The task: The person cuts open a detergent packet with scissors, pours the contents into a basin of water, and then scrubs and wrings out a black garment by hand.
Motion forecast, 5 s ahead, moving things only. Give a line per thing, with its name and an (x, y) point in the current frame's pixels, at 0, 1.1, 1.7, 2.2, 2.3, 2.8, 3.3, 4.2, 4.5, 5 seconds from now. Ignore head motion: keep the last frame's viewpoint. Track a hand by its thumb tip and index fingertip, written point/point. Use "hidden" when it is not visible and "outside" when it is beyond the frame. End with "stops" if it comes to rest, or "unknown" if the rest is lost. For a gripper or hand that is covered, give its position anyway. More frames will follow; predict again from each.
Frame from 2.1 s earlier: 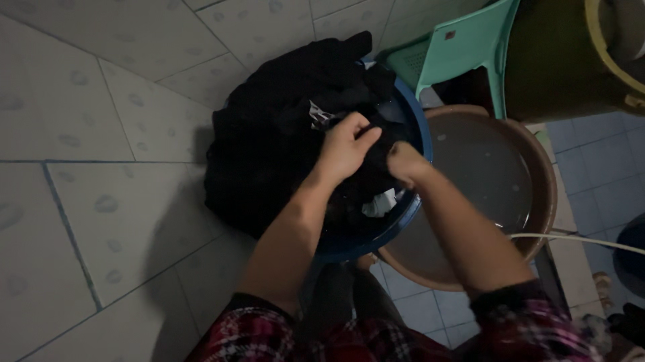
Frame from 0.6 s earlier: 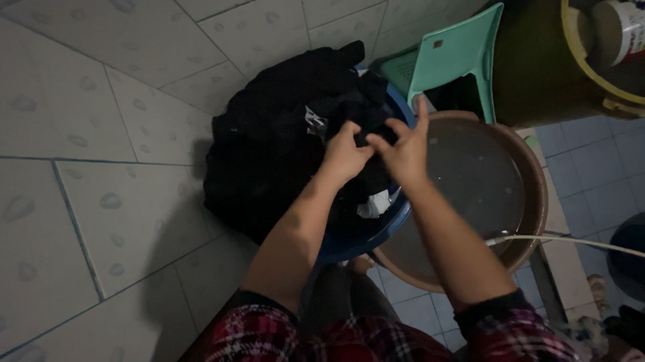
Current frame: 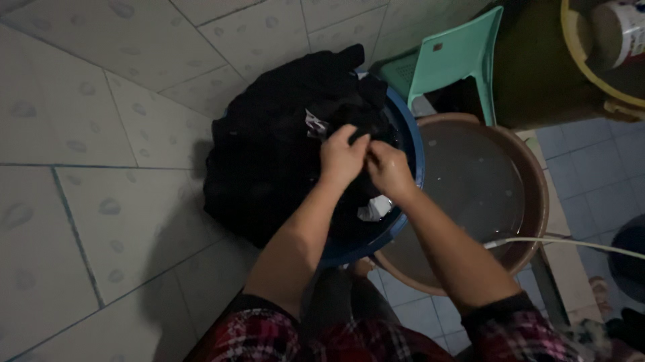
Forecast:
black garment: (363, 151) (383, 153) (366, 156) (346, 158) (348, 164) (346, 166) (356, 159) (372, 163) (354, 180) (362, 149)
left hand: (367, 134)/(357, 128) (358, 160)/(355, 145) (351, 199)/(336, 162) (349, 187)/(339, 166) (349, 188)/(339, 167) (345, 182)/(334, 164) (339, 185)/(333, 176) (347, 194)/(347, 185) (312, 196)/(316, 179) (330, 159)/(335, 124)
right hand: (369, 156)/(368, 149) (416, 153)/(409, 144) (398, 133)/(404, 123) (353, 162)/(353, 141) (353, 163)/(352, 145) (356, 158)/(354, 144) (378, 147)/(375, 141) (400, 169)/(398, 161) (400, 167)/(392, 156) (393, 137)/(406, 128)

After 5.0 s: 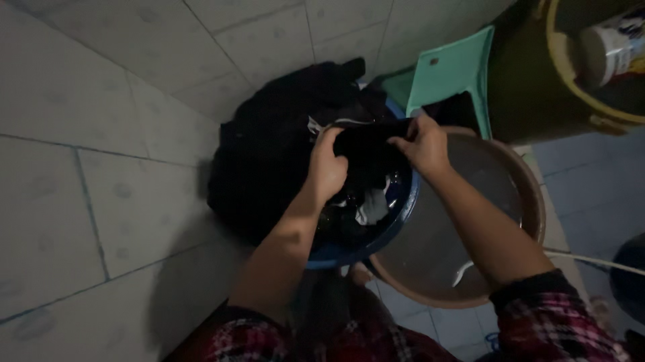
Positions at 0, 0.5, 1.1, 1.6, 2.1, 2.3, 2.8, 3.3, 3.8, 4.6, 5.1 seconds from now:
black garment: (369, 151) (397, 98) (430, 71) (373, 147) (361, 163) (359, 165) (358, 172) (370, 147) (385, 135) (413, 120) (407, 152)
left hand: (339, 158)/(344, 126) (369, 100)/(374, 47) (391, 77)/(406, 5) (350, 167)/(351, 135) (347, 186)/(351, 159) (346, 187)/(350, 166) (346, 193)/(352, 176) (364, 166)/(367, 134) (400, 181)/(368, 86) (462, 73)/outside (461, 87)/(461, 79)
right hand: (398, 141)/(410, 132) (424, 56)/(445, 43) (482, 60)/(486, 17) (399, 152)/(391, 116) (373, 173)/(366, 146) (364, 180)/(366, 152) (364, 181)/(367, 153) (356, 182)/(363, 149) (395, 128)/(389, 113) (467, 39)/outside (518, 47)/(428, 10)

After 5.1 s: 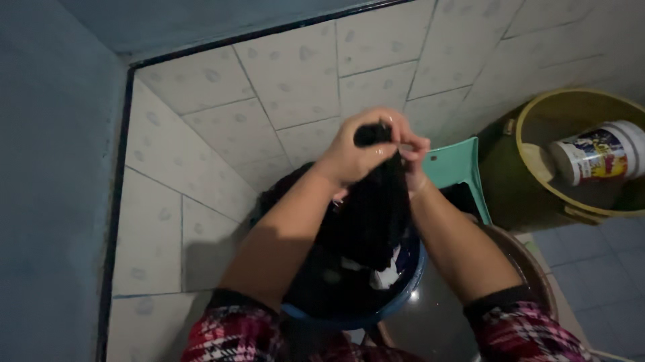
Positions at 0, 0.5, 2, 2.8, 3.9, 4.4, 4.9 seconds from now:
black garment: (375, 191) (364, 204) (384, 162) (374, 161) (396, 166) (372, 162) (358, 194)
left hand: (395, 149)/(394, 145) (387, 122)/(373, 128) (385, 190)/(388, 146) (391, 143)/(386, 144) (385, 207)/(353, 164) (376, 214)/(357, 166) (372, 216)/(364, 193)
right hand: (427, 135)/(381, 120) (341, 180)/(343, 184) (374, 175)/(369, 150) (366, 203)/(350, 188) (363, 192)/(365, 168) (355, 178)/(355, 164) (376, 233)/(375, 241)

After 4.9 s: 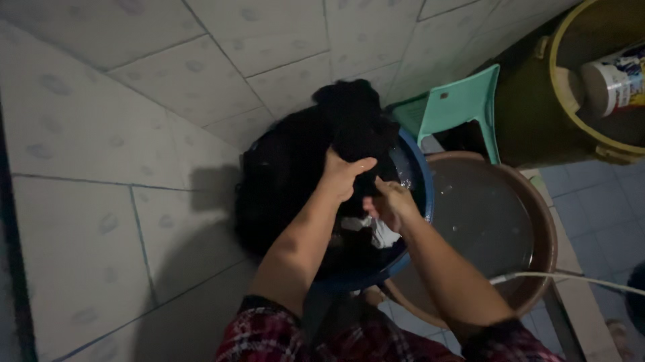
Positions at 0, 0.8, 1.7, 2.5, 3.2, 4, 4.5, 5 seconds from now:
black garment: (358, 136) (340, 153) (363, 117) (395, 127) (339, 167) (342, 161) (332, 128) (330, 135)
left hand: (375, 161)/(364, 134) (334, 151)/(330, 126) (344, 162)/(376, 129) (391, 172)/(417, 135) (286, 178)/(292, 138) (302, 141)/(303, 128) (338, 104)/(317, 95) (319, 116)/(306, 109)
right hand: (378, 178)/(376, 186) (427, 180)/(422, 178) (369, 152)/(371, 165) (373, 192)/(342, 214) (436, 166)/(400, 145) (418, 159)/(410, 127) (349, 216)/(350, 198) (364, 204)/(384, 144)

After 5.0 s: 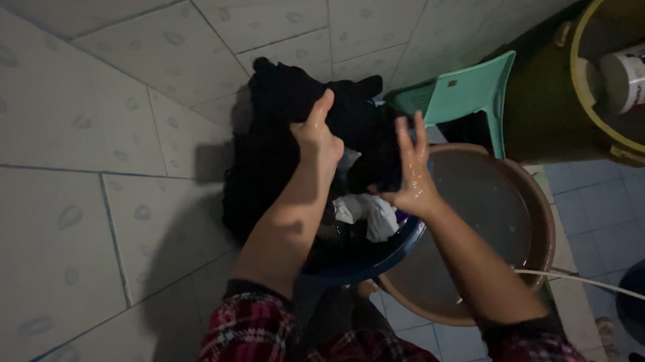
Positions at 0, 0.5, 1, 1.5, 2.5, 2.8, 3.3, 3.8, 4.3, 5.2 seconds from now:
black garment: (338, 116) (331, 102) (354, 108) (357, 129) (358, 130) (363, 124) (354, 99) (356, 95) (340, 106) (355, 130)
left hand: (326, 95)/(312, 86) (353, 111)/(338, 88) (378, 146)/(386, 113) (339, 160)/(348, 103) (303, 102)/(317, 96) (325, 87)/(329, 84) (368, 76)/(360, 67) (390, 94)/(374, 73) (337, 85)/(326, 83) (317, 154)/(336, 113)
right hand: (370, 191)/(395, 128) (392, 171)/(400, 159) (422, 132)/(376, 141) (431, 160)/(393, 132) (444, 114)/(442, 89) (404, 134)/(427, 108) (344, 222)/(328, 204) (322, 183)/(317, 175) (362, 192)/(341, 181) (456, 151)/(402, 124)

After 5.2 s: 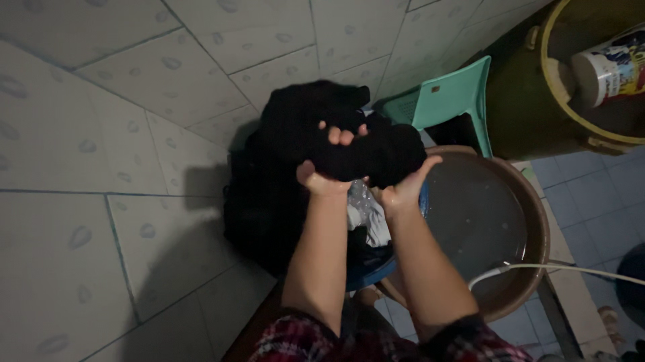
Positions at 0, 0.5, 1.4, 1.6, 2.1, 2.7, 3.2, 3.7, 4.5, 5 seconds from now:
black garment: (343, 141) (357, 156) (363, 140) (362, 145) (357, 124) (364, 119) (363, 123) (364, 122) (385, 129) (384, 120)
left hand: (306, 166)/(322, 125) (291, 171)/(309, 131) (297, 126)/(311, 120) (310, 102)/(325, 105) (372, 97)/(373, 97) (384, 132)/(366, 106) (380, 139)/(361, 108) (379, 138)/(356, 110) (383, 153)/(393, 113) (373, 201)/(359, 197)
right hand: (442, 155)/(389, 132) (465, 149)/(425, 123) (408, 148)/(435, 127) (392, 186)/(416, 164) (337, 243)/(335, 237) (335, 220)/(331, 217) (329, 218)/(322, 211) (328, 212)/(314, 198) (381, 168)/(427, 78) (391, 142)/(390, 85)

